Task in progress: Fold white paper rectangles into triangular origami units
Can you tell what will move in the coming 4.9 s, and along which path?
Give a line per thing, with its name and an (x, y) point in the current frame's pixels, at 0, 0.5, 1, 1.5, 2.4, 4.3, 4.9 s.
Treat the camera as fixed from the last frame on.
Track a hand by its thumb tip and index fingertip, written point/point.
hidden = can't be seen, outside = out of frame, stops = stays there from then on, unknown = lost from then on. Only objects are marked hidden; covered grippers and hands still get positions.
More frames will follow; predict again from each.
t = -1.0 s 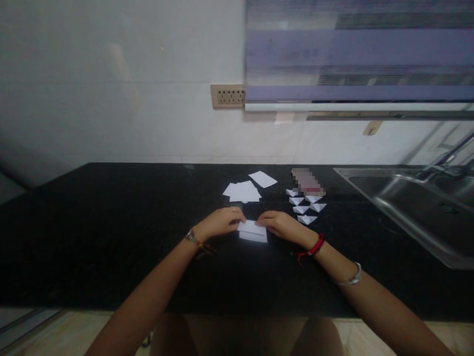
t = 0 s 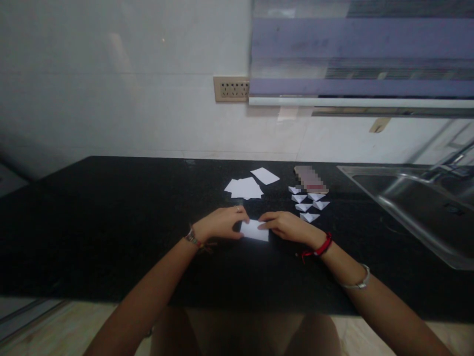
left hand: (242, 235)/(250, 224) (241, 235)/(248, 226) (243, 234)/(251, 223) (242, 236)/(251, 223) (242, 236)/(252, 224) (245, 229)/(254, 223) (241, 228)/(241, 227)

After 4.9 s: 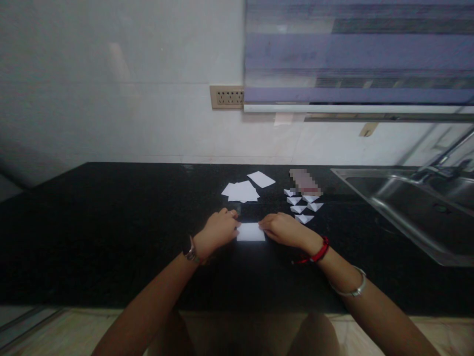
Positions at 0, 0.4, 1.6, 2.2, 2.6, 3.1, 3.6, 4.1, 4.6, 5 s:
white paper sheet: (251, 231) (250, 232) (239, 220) (253, 219) (252, 224) (250, 229) stops
left hand: (238, 231)/(237, 230) (240, 228)/(239, 224) (232, 211)/(233, 215) (242, 221)/(242, 221) (244, 230)/(241, 224) stops

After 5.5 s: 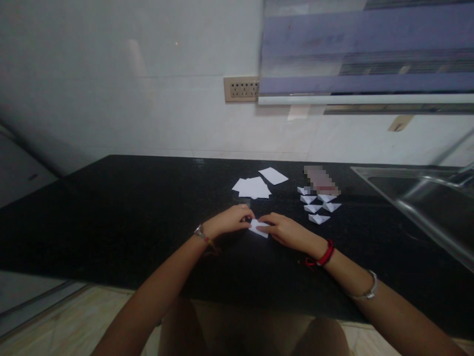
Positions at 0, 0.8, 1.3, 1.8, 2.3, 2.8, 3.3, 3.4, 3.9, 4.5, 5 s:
left hand: (251, 225)/(255, 223) (254, 223)/(252, 227) (252, 226)/(254, 223) (251, 226)/(254, 223) (251, 226)/(254, 223) (251, 225)/(253, 224) (251, 226)/(252, 225) (251, 226)/(253, 224) (254, 228)/(254, 222) (262, 220)/(262, 223) (259, 217)/(259, 223)
right hand: (269, 231)/(255, 229) (273, 230)/(256, 229) (275, 229)/(257, 228) (274, 228)/(257, 225) (272, 227)/(258, 224) (272, 226)/(260, 225) (280, 229)/(269, 230) (283, 229)/(272, 232) (271, 223)/(268, 223) (270, 221)/(266, 223) (275, 220)/(274, 224)

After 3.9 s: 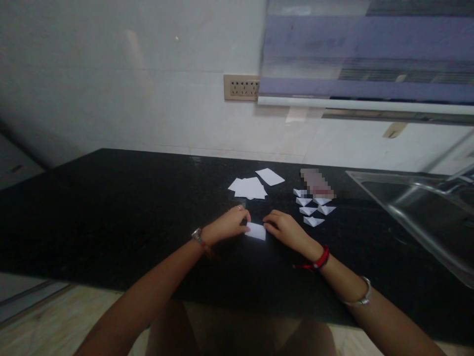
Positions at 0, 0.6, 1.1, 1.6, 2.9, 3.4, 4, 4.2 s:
white paper sheet: (256, 230) (259, 225) (259, 226) (256, 226) (259, 220) (261, 226) (259, 231) (260, 231)
left hand: (248, 229)/(249, 223) (258, 221)/(257, 224) (254, 218)/(254, 224) (252, 220)/(254, 225) (256, 216)/(252, 213) (255, 221)/(256, 219) (250, 230)/(256, 229) (250, 231)/(255, 230)

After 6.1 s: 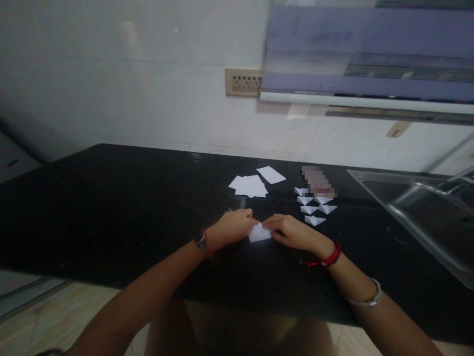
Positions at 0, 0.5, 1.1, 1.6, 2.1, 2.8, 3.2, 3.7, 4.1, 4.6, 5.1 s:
left hand: (254, 226)/(255, 228) (253, 226)/(255, 228) (252, 225)/(257, 226) (251, 227)/(258, 224) (251, 227)/(243, 222) (249, 228)/(254, 232) (248, 227)/(253, 231) (248, 227)/(251, 232) (248, 229)/(251, 233) (247, 232)/(251, 233) (240, 234)/(242, 239)
right hand: (272, 233)/(261, 232) (271, 234)/(264, 233) (280, 233)/(273, 235) (275, 229)/(269, 228) (267, 231)/(262, 230) (266, 231)/(260, 229) (265, 230)/(258, 228) (265, 230)/(255, 226) (266, 230)/(255, 225) (264, 232)/(256, 222) (264, 232)/(255, 221)

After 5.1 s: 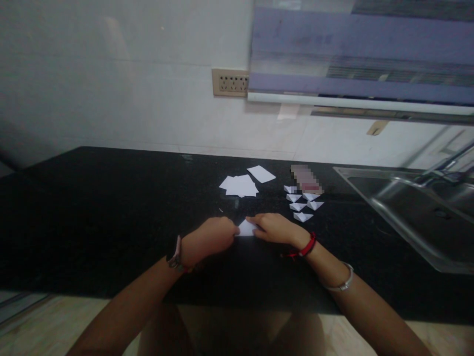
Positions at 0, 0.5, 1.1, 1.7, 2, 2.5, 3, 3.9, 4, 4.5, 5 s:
left hand: (231, 234)/(233, 239) (238, 232)/(238, 234) (243, 230)/(240, 233) (243, 224)/(246, 225) (244, 225)/(243, 229) (237, 236)/(241, 238) (239, 234)/(246, 237) (232, 231)/(232, 237) (235, 233)/(233, 236) (237, 228)/(240, 229) (239, 229)/(242, 228)
right hand: (255, 231)/(246, 220) (256, 234)/(250, 231) (256, 233)/(252, 232) (258, 224)/(256, 228) (258, 223)/(255, 227) (257, 226)/(251, 230) (262, 229)/(253, 233) (275, 227)/(266, 232) (271, 226)/(262, 229) (259, 231)/(254, 231) (258, 228)/(257, 230)

